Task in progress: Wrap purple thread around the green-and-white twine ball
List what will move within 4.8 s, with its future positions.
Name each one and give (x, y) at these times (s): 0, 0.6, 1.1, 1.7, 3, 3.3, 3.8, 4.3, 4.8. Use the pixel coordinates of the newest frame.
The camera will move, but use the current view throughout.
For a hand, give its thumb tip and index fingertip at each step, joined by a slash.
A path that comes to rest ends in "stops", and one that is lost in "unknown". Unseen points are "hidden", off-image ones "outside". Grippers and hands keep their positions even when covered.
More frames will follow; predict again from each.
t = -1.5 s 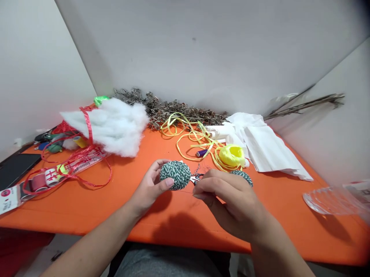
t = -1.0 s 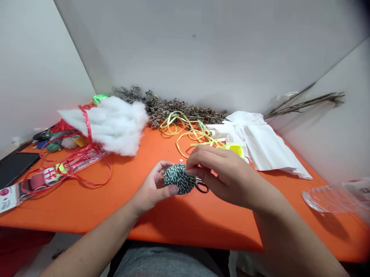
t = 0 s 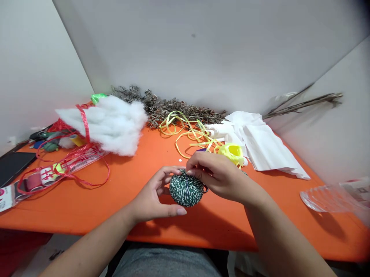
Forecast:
green-and-white twine ball: (186, 189) (190, 192) (190, 193) (182, 214) (172, 220) (171, 219) (173, 216) (179, 206) (178, 212)
purple thread strand: (186, 172) (188, 172) (191, 173) (195, 208) (189, 213) (189, 213) (193, 213) (199, 207) (198, 208)
left hand: (183, 212)/(180, 177) (183, 214)/(186, 181) (179, 209)/(188, 180) (192, 244)/(184, 196) (183, 241)/(179, 198) (181, 240)/(178, 200) (185, 249)/(172, 200) (184, 237)/(173, 192) (179, 231)/(177, 194)
right hand: (193, 169)/(191, 175) (193, 169)/(192, 174) (196, 170)/(195, 176) (198, 207)/(196, 214) (191, 220)/(192, 229) (191, 216)/(193, 225) (196, 212)/(194, 218) (204, 207)/(201, 214) (202, 207)/(199, 212)

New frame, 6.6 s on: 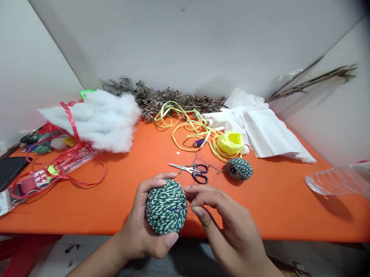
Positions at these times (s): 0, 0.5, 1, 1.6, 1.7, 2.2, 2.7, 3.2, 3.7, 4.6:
green-and-white twine ball: (166, 208) (167, 199) (167, 198) (165, 199) (164, 200) (166, 205) (176, 198) (178, 206) (180, 212) (181, 215)
purple thread strand: (190, 205) (194, 203) (192, 198) (192, 205) (191, 203) (191, 202) (194, 193) (188, 193) (188, 198) (193, 199)
left hand: (178, 238)/(164, 186) (176, 217)/(169, 182) (177, 217)/(169, 183) (175, 218)/(165, 184) (174, 222)/(162, 184) (172, 237)/(154, 192) (178, 218)/(174, 179) (183, 228)/(171, 194) (184, 225)/(183, 189) (182, 241)/(182, 192)
right hand: (197, 206)/(192, 212) (207, 199)/(204, 207) (203, 193)/(201, 202) (202, 204)/(199, 214) (200, 202)/(197, 212) (195, 197)/(192, 205) (198, 191)/(195, 196) (195, 192)/(191, 198) (199, 200)/(191, 204) (206, 196)/(199, 205)

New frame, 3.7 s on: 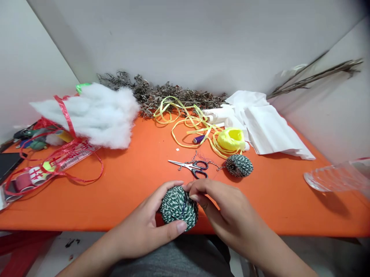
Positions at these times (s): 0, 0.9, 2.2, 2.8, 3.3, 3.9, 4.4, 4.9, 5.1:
green-and-white twine ball: (179, 209) (180, 212) (184, 222) (180, 226) (180, 231) (180, 233) (181, 231) (180, 224) (178, 227)
purple thread strand: (188, 195) (193, 196) (190, 205) (186, 220) (188, 221) (192, 217) (190, 215) (186, 214) (184, 218)
left hand: (184, 222)/(182, 186) (181, 238)/(181, 188) (180, 254)/(186, 203) (184, 250)/(183, 205) (178, 269)/(185, 205) outside/(180, 210) outside/(181, 202) (177, 260)/(183, 202) (181, 245)/(184, 207)
right hand: (199, 197)/(191, 201) (207, 193)/(199, 202) (201, 201)/(195, 211) (193, 215)/(191, 226) (200, 216)/(193, 227) (210, 213)/(200, 227) (207, 209)/(198, 218) (200, 210)/(191, 217) (198, 218)/(189, 223)

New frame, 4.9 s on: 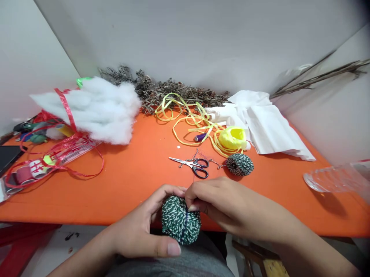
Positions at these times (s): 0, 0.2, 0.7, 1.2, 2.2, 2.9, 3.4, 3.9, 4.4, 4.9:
green-and-white twine ball: (181, 220) (178, 223) (178, 224) (181, 242) (174, 229) (180, 176) (179, 175) (169, 158) (175, 165) (183, 174)
purple thread strand: (187, 210) (185, 214) (185, 216) (189, 222) (219, 170) (189, 156) (198, 150) (188, 163) (191, 160) (194, 152)
left hand: (178, 254)/(184, 199) (181, 240)/(185, 203) (185, 239)/(190, 210) outside/(192, 220) (173, 237)/(186, 204) (181, 175)/(187, 157) (183, 173)/(181, 148) (168, 153)/(165, 137) (183, 168)/(178, 152) (189, 180)/(186, 160)
right hand: (200, 207)/(192, 213) (199, 214)/(190, 220) (196, 219)/(188, 224) (197, 220)/(194, 228) (241, 161)/(234, 160) (189, 154)/(183, 161) (202, 143)/(198, 144) (187, 157)/(177, 172) (193, 150)/(178, 143) (195, 149)/(187, 147)

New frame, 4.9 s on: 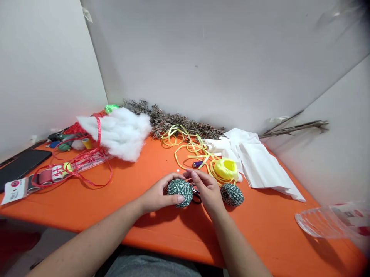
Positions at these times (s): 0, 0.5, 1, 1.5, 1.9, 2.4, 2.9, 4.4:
left hand: (184, 199)/(184, 181) (184, 196)/(183, 179) (184, 196)/(184, 180) (184, 194)/(183, 179) (184, 194)/(184, 179) (184, 196)/(180, 173) (185, 201)/(184, 182) (185, 212)/(185, 185)
right hand: (191, 173)/(185, 171) (190, 173)/(186, 176) (189, 175)/(188, 178) (193, 169)/(189, 182) (185, 175)/(181, 184) (188, 174)/(186, 177) (189, 174)/(188, 178) (185, 177)/(184, 181)

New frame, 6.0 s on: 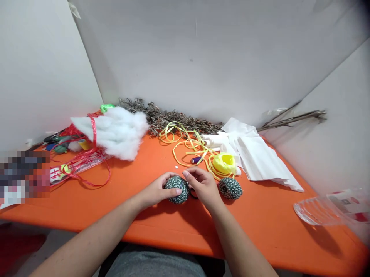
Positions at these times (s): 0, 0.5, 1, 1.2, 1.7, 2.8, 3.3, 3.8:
green-and-white twine ball: (177, 189) (176, 189) (178, 189) (178, 189) (179, 188) (175, 191) (174, 197) (175, 192)
purple thread strand: (184, 174) (182, 175) (184, 174) (182, 175) (184, 173) (189, 168) (220, 143) (189, 177)
left hand: (183, 191)/(181, 177) (182, 196)/(178, 176) (182, 200)/(181, 178) (183, 198)/(183, 178) (183, 203)/(181, 174) (181, 194)/(178, 181) (178, 204)/(184, 190) (179, 197)/(182, 180)
right hand: (183, 172)/(183, 176) (181, 173)/(181, 177) (183, 172)/(183, 176) (182, 173)/(182, 176) (183, 171)/(182, 175) (192, 165)/(191, 168) (246, 116)/(245, 116) (189, 166)/(184, 153)

